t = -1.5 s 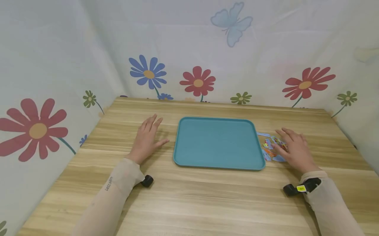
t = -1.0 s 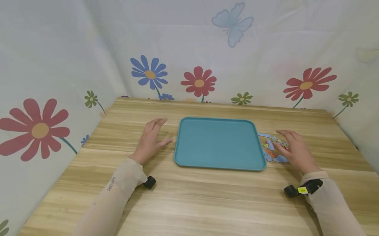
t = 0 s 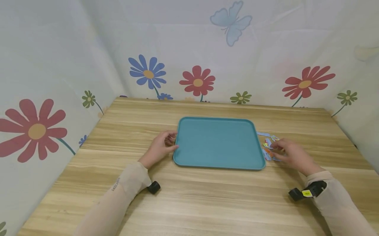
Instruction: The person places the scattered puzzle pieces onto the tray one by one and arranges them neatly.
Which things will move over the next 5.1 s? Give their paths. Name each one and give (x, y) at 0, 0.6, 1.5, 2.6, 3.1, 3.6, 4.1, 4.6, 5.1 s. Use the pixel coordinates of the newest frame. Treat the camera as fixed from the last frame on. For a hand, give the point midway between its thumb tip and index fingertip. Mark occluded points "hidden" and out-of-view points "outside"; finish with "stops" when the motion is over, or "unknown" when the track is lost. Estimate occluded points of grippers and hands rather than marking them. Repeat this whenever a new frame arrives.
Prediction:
small orange puzzle piece: (269, 152) (268, 151) (270, 149) (245, 131) (228, 127) (211, 127) (201, 129) stops
right hand: (266, 151) (262, 152) (263, 151) (239, 133) (223, 129) (206, 130) (197, 130) stops

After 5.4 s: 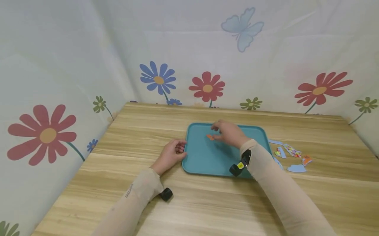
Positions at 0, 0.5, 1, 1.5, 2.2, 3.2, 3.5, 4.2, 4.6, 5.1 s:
right hand: (208, 133) (214, 131) (227, 133) (242, 136) (263, 146) (271, 160) stops

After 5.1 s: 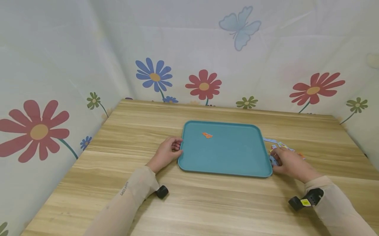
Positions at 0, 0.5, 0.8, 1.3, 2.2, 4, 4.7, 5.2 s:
small light blue puzzle piece: (274, 161) (277, 156) (275, 150) (267, 142) (241, 133) (215, 134) stops
right hand: (265, 160) (269, 155) (267, 151) (259, 143) (234, 135) (210, 135) (214, 131) (222, 127)

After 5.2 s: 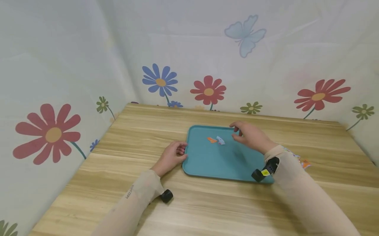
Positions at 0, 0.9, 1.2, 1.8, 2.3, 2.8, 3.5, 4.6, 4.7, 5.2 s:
blue puzzle piece with yellow patch: (280, 157) (280, 157) (280, 157) (280, 157) (280, 155) (280, 155) (280, 155) (281, 152) (282, 151) (276, 145)
right hand: (226, 132) (252, 135) (259, 138) (268, 145) (271, 150) (273, 153) (272, 154) (273, 152) (273, 151) (269, 145)

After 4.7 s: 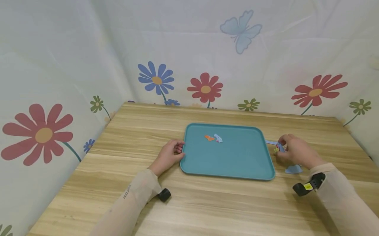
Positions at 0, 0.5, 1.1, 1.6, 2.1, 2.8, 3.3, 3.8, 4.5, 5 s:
blue puzzle piece with yellow patch: (280, 148) (274, 142) (259, 138) (246, 137) (235, 138) (227, 141) stops
right hand: (271, 148) (266, 143) (252, 138) (240, 137) (229, 139) (222, 141) (220, 139) (224, 134) (241, 126) (255, 130)

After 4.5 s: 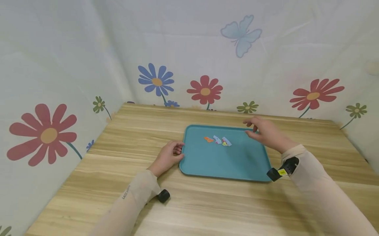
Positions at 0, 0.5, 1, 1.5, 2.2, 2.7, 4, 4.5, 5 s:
wide plain blue puzzle piece: (293, 172) (293, 172) (293, 172) (293, 172) (291, 171) (291, 171) (293, 173) (294, 168) (289, 157)
right hand: (240, 128) (254, 132) (264, 144) (273, 156) (280, 168) (281, 170) (283, 172) (284, 168) (280, 157)

